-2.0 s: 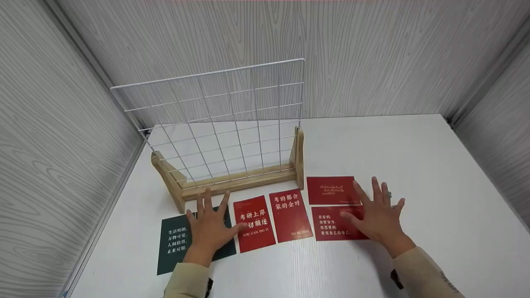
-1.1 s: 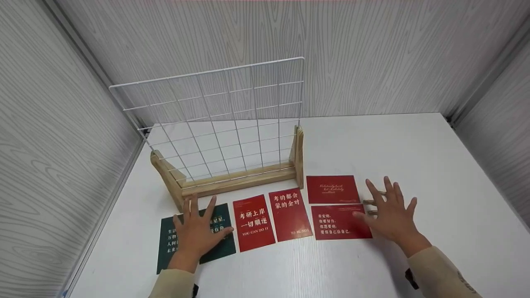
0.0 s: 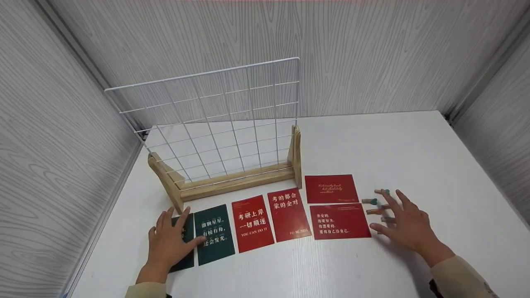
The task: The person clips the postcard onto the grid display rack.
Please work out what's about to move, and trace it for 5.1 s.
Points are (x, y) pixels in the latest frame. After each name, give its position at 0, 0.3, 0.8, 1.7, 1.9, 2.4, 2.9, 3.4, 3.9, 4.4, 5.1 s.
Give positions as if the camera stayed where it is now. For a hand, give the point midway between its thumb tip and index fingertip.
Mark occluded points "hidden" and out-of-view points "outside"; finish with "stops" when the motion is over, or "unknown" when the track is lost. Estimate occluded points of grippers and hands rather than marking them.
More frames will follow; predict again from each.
green postcard with four lines of text: (176, 243) (176, 243) (176, 243) (176, 243) (176, 243) (177, 244) (176, 243) (172, 244) (171, 238) (170, 231) (170, 217)
wooden clip with white heart: hidden hidden (385, 231) (385, 231) (385, 231) (384, 232) (383, 232) (378, 230) (364, 221) (350, 215) (330, 200)
left hand: (194, 217) (186, 218) (178, 218) (169, 222) (167, 222) (168, 222) (167, 220) (153, 217) (151, 212) (148, 205) (151, 191)
right hand: (372, 203) (376, 206) (381, 212) (386, 225) (385, 227) (380, 228) (379, 228) (372, 226) (358, 219) (344, 211) (327, 194)

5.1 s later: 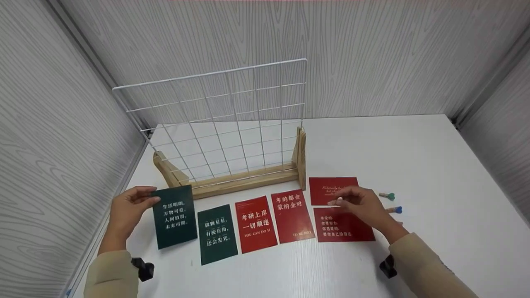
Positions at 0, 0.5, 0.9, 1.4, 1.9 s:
green postcard with four lines of text: (174, 216) (173, 207) (175, 201) (176, 190) (175, 184)
wooden clip with white heart: (335, 202) (317, 194) (304, 187) (287, 177) (273, 171)
left hand: (155, 190) (152, 182) (153, 175) (153, 165) (151, 158)
right hand: (331, 197) (317, 190) (303, 181) (287, 173) (271, 165)

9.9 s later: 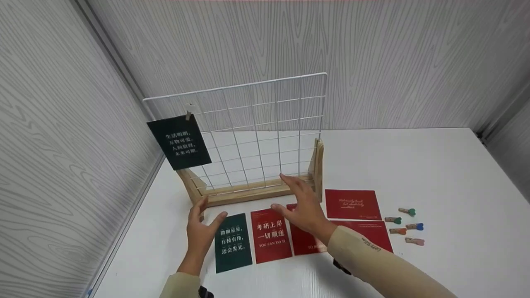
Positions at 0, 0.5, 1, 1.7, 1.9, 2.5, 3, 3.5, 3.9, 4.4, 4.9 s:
green postcard with three lines of text: (233, 243) (233, 243) (233, 243) (233, 243) (233, 243) (232, 241) (230, 240) (230, 237) (231, 233) (229, 227) (227, 223)
wooden clip with pink heart: (415, 241) (415, 241) (415, 241) (415, 241) (415, 241) (415, 241) (415, 241) (415, 241) (415, 241) (412, 240) (394, 224)
left hand: (214, 200) (223, 208) (227, 215) (221, 219) (221, 219) (221, 217) (215, 214) (214, 210) (214, 206) (211, 202) (209, 196)
right hand: (273, 186) (290, 195) (310, 204) (343, 205) (354, 204) (384, 204) (403, 212) (408, 225) (410, 234) (407, 237) (391, 221)

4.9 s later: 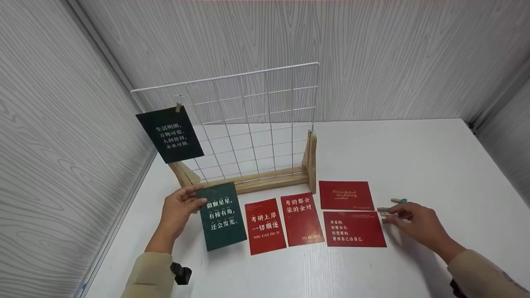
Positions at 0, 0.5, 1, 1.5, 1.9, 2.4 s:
green postcard with three lines of text: (221, 216) (221, 209) (220, 201) (218, 192) (217, 187) (218, 176)
wooden clip with pink heart: (387, 214) (355, 197) (321, 183) (293, 176) (276, 171) (262, 153)
left hand: (202, 190) (201, 182) (200, 174) (196, 166) (196, 161) (195, 150)
right hand: (384, 212) (351, 195) (316, 180) (287, 174) (270, 164) (256, 145)

